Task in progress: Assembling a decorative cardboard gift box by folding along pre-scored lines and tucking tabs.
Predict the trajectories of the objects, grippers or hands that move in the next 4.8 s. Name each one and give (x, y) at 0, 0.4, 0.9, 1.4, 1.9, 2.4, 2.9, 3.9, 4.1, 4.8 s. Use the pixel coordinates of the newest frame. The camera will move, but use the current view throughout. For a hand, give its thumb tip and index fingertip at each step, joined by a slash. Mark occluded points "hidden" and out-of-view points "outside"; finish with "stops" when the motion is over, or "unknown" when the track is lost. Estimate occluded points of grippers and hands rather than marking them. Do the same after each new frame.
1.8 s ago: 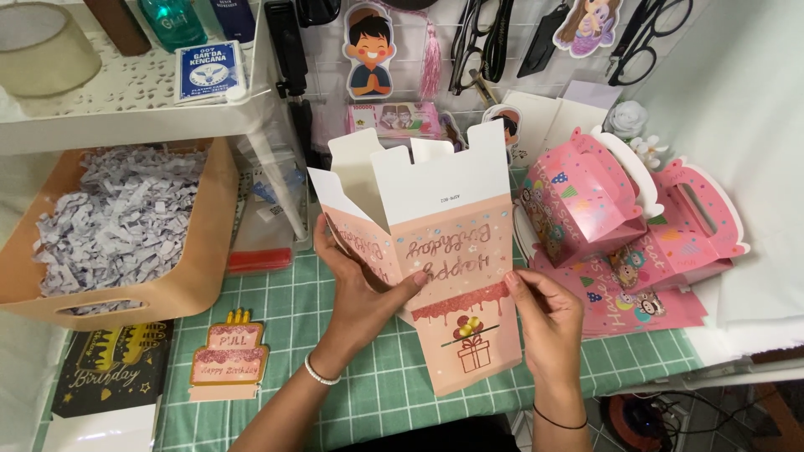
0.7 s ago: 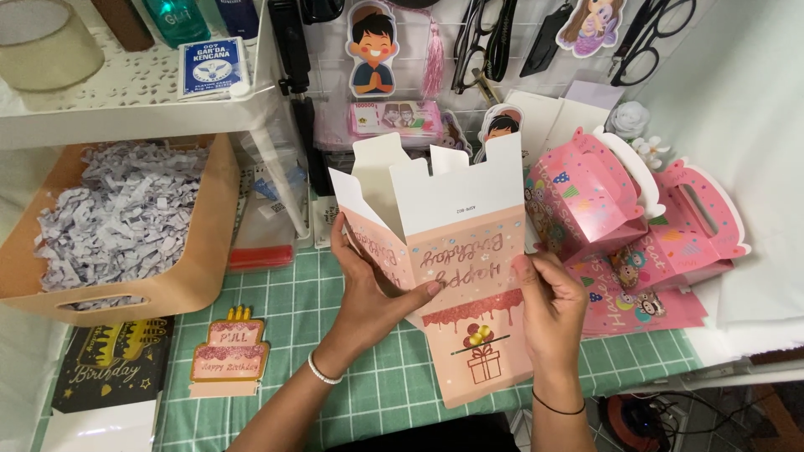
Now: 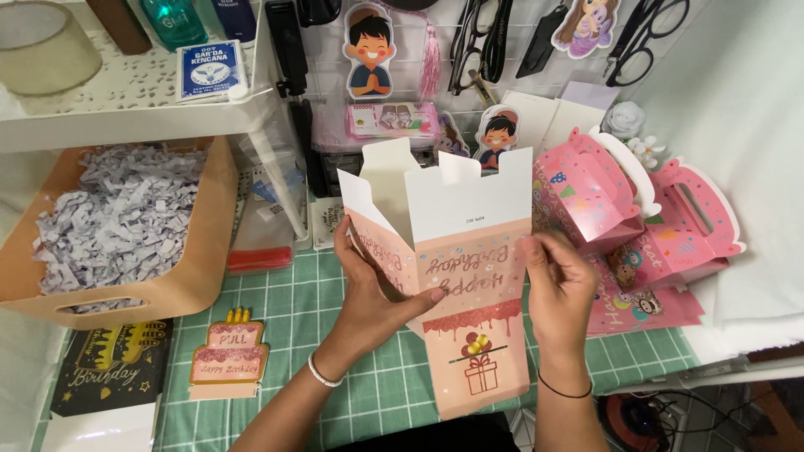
peach Happy Birthday cardboard gift box: (452, 264) (453, 265) (454, 264) (428, 250) (414, 252) (444, 266) (450, 269) (440, 261) (440, 261) (460, 262)
left hand: (448, 294)/(346, 207) (451, 294)/(342, 205) (447, 297)/(344, 208) (427, 276)/(337, 205) (374, 276)/(361, 215) (429, 348)/(330, 236) (431, 314)/(346, 260) (440, 321)/(367, 243) (434, 323)/(365, 241) (433, 345)/(388, 236)
right hand: (528, 239)/(520, 242) (538, 236)/(527, 236) (535, 233)/(529, 236) (505, 257)/(500, 240) (494, 291)/(502, 248) (544, 286)/(529, 225) (578, 304)/(634, 256) (465, 240)/(466, 232) (460, 253)/(457, 244) (531, 181)/(551, 152)

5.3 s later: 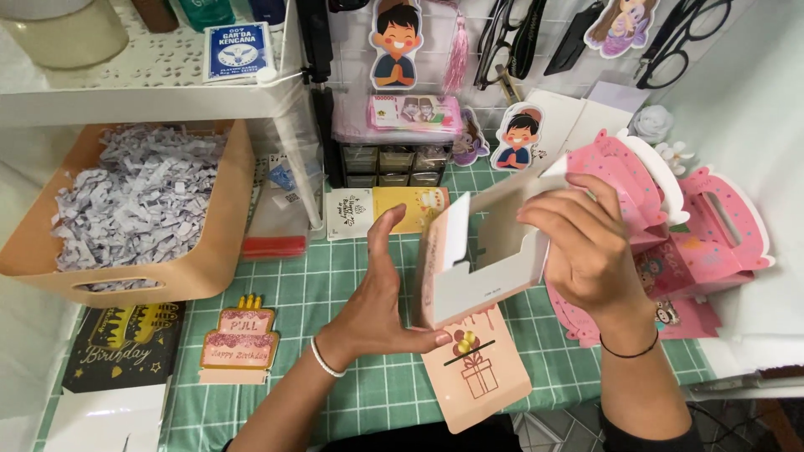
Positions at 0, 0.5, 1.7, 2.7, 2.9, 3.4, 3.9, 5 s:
peach Happy Birthday cardboard gift box: (484, 264) (475, 259) (453, 234) (458, 240) stops
left hand: (451, 339)/(398, 212) (451, 303)/(393, 190) (431, 243)/(397, 173) (437, 300)/(386, 181) (436, 296)/(384, 179) (436, 298)/(383, 182) (444, 300)/(386, 183) (453, 304)/(408, 197)
right hand: (564, 215)/(525, 220) (505, 240)/(524, 227) (459, 299)/(462, 264) (506, 259)/(506, 247) (511, 256)/(508, 251) (499, 259)/(492, 256) (488, 263)/(477, 264) (511, 204)/(535, 163)

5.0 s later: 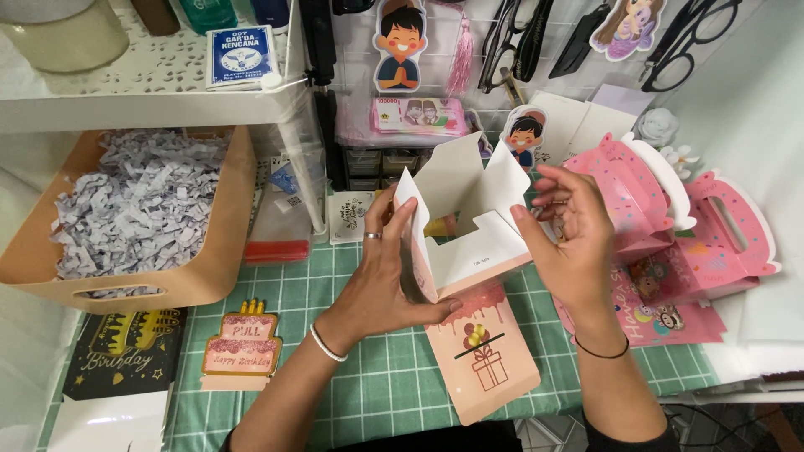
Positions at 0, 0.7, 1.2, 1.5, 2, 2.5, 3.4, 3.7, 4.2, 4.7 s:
left hand: (459, 311)/(414, 203) (456, 307)/(410, 204) (455, 308)/(422, 203) (453, 305)/(423, 207) (455, 310)/(424, 206) (449, 316)/(426, 218) (450, 306)/(423, 220) (445, 310)/(429, 222) (429, 296)/(429, 220) (407, 212)/(393, 242)
right hand: (517, 209)/(542, 169) (487, 212)/(488, 194) (442, 223)/(439, 161) (455, 223)/(456, 161) (526, 177)/(495, 180) (482, 192)/(483, 188) (475, 205)/(493, 135) (472, 212)/(479, 157) (495, 196)/(506, 219) (485, 196)/(504, 223)

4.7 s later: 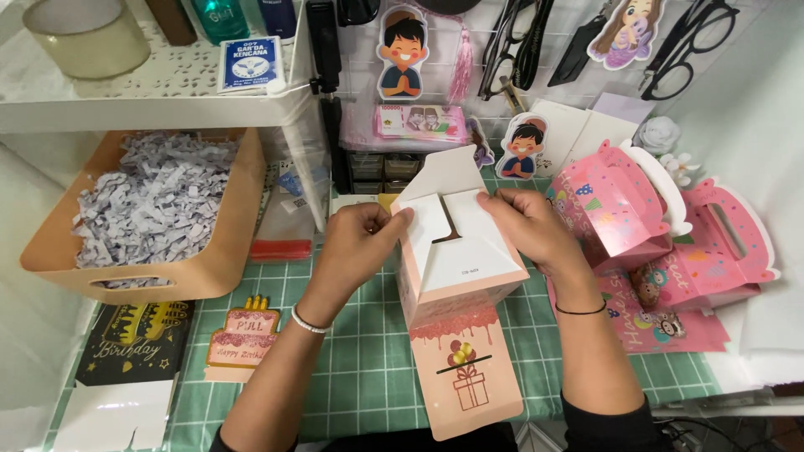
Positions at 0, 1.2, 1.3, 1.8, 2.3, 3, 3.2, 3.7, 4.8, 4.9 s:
left hand: (404, 213)/(389, 241) (432, 254)/(391, 226) (429, 250)/(391, 226) (422, 251)/(390, 221) (422, 252)/(396, 205) (422, 254)/(396, 207) (424, 256)/(398, 207) (423, 252)/(397, 207) stops
right hand: (480, 198)/(499, 224) (475, 240)/(496, 203) (471, 243)/(497, 204) (515, 218)/(517, 191) (464, 239)/(480, 219) (450, 259)/(482, 203) (451, 268)/(484, 197) (462, 292)/(487, 211) (492, 258)/(485, 192) (494, 254)/(485, 206)

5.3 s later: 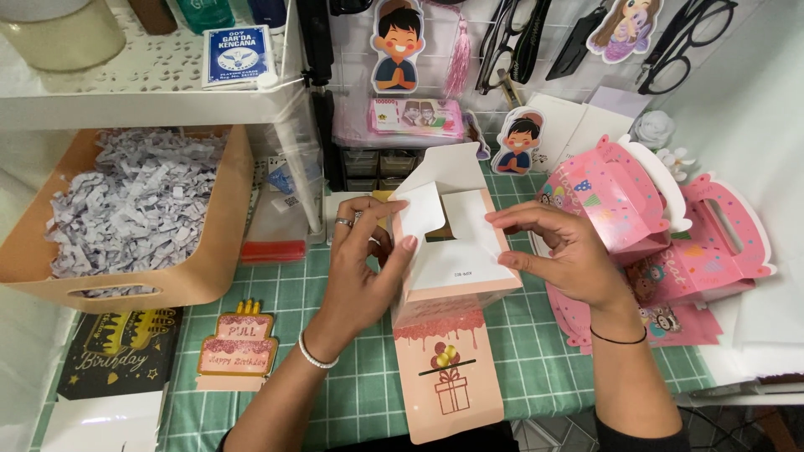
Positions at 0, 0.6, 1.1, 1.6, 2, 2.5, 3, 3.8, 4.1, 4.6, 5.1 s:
peach Happy Birthday cardboard gift box: (452, 255) (441, 255) (437, 254) (436, 256) (431, 260) (432, 253) (435, 244) (449, 246) (461, 249) stops
left hand: (409, 240)/(401, 207) (380, 207)/(377, 239) (375, 221)/(370, 251) (371, 229)/(373, 259) (370, 246)/(363, 271) (381, 241)/(369, 256) (382, 232)/(369, 222) (486, 320)/(421, 223) (472, 323)/(436, 226) (474, 325)/(429, 235) (471, 329)/(431, 242)
right hand: (497, 259)/(494, 225) (489, 256)/(485, 220) (486, 258)/(481, 222) (482, 261)/(479, 221) (480, 265)/(477, 224) (479, 303)/(489, 224) (483, 308)/(502, 236) (504, 318)/(477, 263) (579, 212)/(603, 160) (508, 216)/(550, 149) (505, 218)/(513, 172)

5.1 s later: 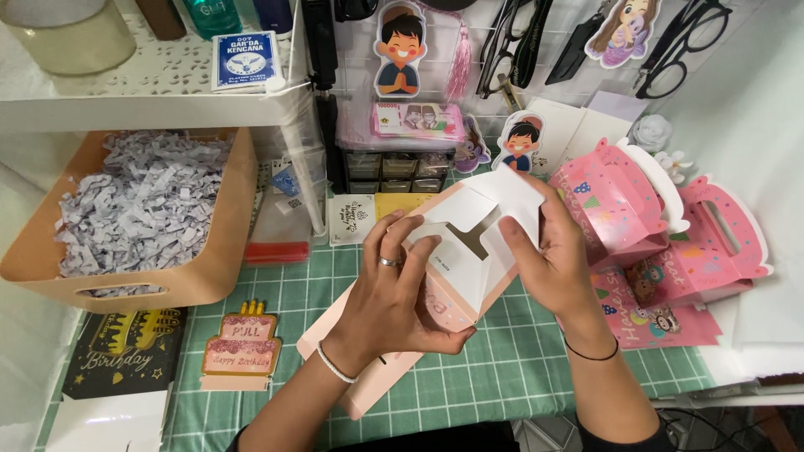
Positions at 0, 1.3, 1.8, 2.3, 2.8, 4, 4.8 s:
peach Happy Birthday cardboard gift box: (462, 255) (453, 262) (444, 268) (439, 268) (432, 267) stops
left hand: (475, 329)/(436, 243) (473, 339)/(432, 245) (476, 335)/(443, 253) (472, 330)/(441, 271) (474, 335)/(449, 276) (471, 326)/(462, 283) (474, 333)/(458, 281)
right hand: (508, 220)/(516, 175) (472, 252)/(474, 193) (462, 261)/(463, 206) (460, 260)/(458, 214) (454, 257)/(462, 207) (441, 258)/(462, 200) (466, 243)/(465, 203)

